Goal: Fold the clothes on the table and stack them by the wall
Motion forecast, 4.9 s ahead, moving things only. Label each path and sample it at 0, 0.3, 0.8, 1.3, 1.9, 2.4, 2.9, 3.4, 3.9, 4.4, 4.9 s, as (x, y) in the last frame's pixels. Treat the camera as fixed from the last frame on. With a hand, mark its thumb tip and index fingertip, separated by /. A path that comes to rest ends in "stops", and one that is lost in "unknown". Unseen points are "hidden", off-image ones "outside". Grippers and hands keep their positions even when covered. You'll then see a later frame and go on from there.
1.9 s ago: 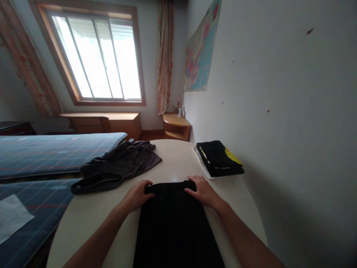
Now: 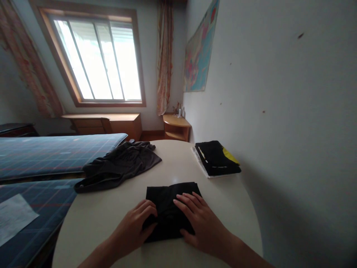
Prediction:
plain black T-shirt: (173, 211) (174, 210) (174, 213) (173, 215) (174, 213) (174, 217) (178, 207) (180, 209) (179, 208) (172, 191) (170, 191)
left hand: (153, 222)/(157, 221) (148, 226)/(157, 207) (146, 195)/(153, 192) (142, 200)/(149, 197) (140, 201)/(146, 198) (141, 201)/(151, 197) (146, 196)/(152, 195) (150, 193)/(155, 191) (163, 198)/(169, 188) (176, 210)/(181, 193) (171, 203)/(178, 194)
right hand: (184, 231)/(172, 203) (174, 223)/(167, 214) (178, 219)/(172, 216) (171, 226)/(166, 225) (168, 241)/(164, 229) (190, 184)/(195, 185) (191, 173)/(190, 175) (194, 177)/(192, 177) (190, 186)/(192, 178) (190, 179)/(190, 170) (194, 185)/(190, 179)

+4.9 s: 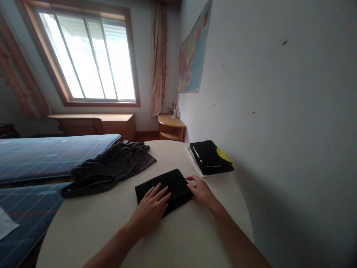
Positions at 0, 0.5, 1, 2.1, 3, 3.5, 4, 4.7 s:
plain black T-shirt: (165, 191) (164, 198) (167, 206) (183, 213) (199, 156) (214, 151) stops
left hand: (166, 204)/(173, 194) (170, 223)/(179, 201) (166, 212)/(169, 192) (168, 220)/(179, 219) (159, 201)/(166, 190) (160, 201)/(166, 190) (158, 202)/(166, 191) (143, 175)/(143, 166)
right hand: (188, 185)/(185, 179) (168, 194)/(167, 179) (166, 193)/(164, 180) (182, 189)/(187, 187) (197, 143)/(198, 137) (213, 143)/(215, 143) (206, 144)/(210, 141) (173, 177)/(175, 171)

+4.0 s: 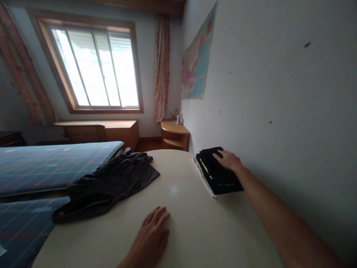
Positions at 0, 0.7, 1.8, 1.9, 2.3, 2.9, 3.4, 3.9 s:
gray T-shirt with black lettering: (112, 184) (112, 184) (134, 202) (136, 207) (148, 225) (156, 239) (153, 240) (155, 222)
left hand: (162, 230)/(171, 215) (145, 195)/(145, 182) (149, 202)/(143, 189) (151, 204)/(142, 188) (150, 238)/(165, 239) (129, 213)/(143, 207) (110, 231)/(121, 214) (115, 193)/(117, 191)
right hand: (215, 156)/(219, 152) (178, 197)/(180, 188) (168, 257)/(173, 252) outside (165, 218)/(160, 211) outside (197, 232)/(193, 229) (202, 196)/(189, 190)

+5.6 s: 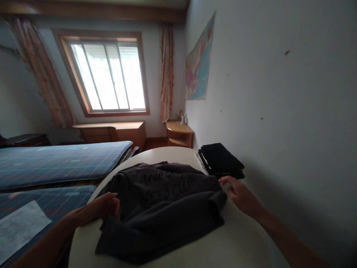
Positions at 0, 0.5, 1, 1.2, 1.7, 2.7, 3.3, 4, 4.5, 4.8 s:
gray T-shirt with black lettering: (165, 203) (160, 204) (162, 210) (161, 210) (160, 213) (159, 204) (157, 203) (152, 205) (152, 203) (153, 202)
left hand: (119, 194)/(114, 215) (143, 211)/(148, 197) (148, 189)/(149, 183) (147, 195)/(148, 189) (138, 180)/(137, 180) (133, 168)/(130, 162) (148, 170)/(143, 165) (148, 175)/(145, 166) (168, 182)/(164, 173) (168, 182)/(166, 173)
right hand: (228, 189)/(221, 186) (196, 231)/(191, 227) outside (185, 231)/(177, 212) (177, 209)/(174, 210) (189, 157)/(188, 152) (172, 169)/(174, 163) (173, 169)/(171, 169) (196, 170)/(196, 172) (196, 154)/(196, 152)

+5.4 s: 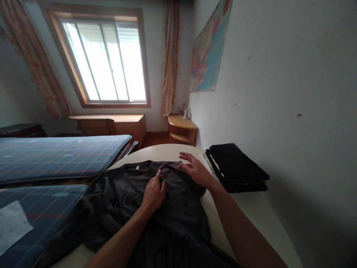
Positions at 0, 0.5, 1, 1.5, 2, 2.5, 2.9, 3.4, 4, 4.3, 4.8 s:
gray T-shirt with black lettering: (151, 216) (150, 216) (151, 215) (150, 214) (150, 215) (152, 217) (151, 217) (150, 214) (160, 210) (161, 211) (164, 211)
left hand: (163, 182)/(161, 170) (163, 185)/(163, 177) (153, 172)/(152, 170) (161, 184)/(164, 179) (156, 177)/(159, 174) (157, 179)/(159, 176) (156, 180)/(158, 180) (174, 164)/(177, 158) (179, 159)/(181, 150) (184, 165)/(185, 153) (185, 180)/(185, 172)
right hand: (181, 163)/(179, 153) (187, 213)/(183, 196) (169, 195)/(167, 194) (187, 179)/(191, 179) (186, 188)/(191, 183) (182, 212)/(178, 205) (181, 208)/(180, 209) (192, 197)/(191, 190) (203, 185)/(196, 182) (210, 189)/(199, 181) (190, 205)/(186, 189)

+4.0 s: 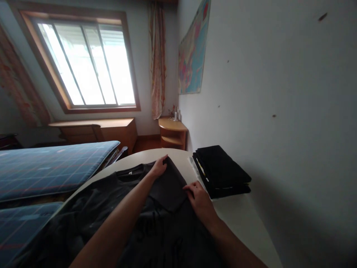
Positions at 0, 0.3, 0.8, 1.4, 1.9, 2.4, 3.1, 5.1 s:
gray T-shirt with black lettering: (142, 225) (145, 225) (146, 226) (142, 242) (140, 246) (140, 235) (154, 219) (147, 235)
left hand: (165, 164)/(168, 154) (171, 170)/(172, 157) (170, 188)/(171, 178) unknown
right hand: (188, 192)/(181, 189) (196, 195)/(185, 187) (173, 216)/(170, 198) (202, 211)/(205, 210) (207, 216)/(207, 212) (176, 174)/(175, 170) (184, 166)/(185, 166) outside

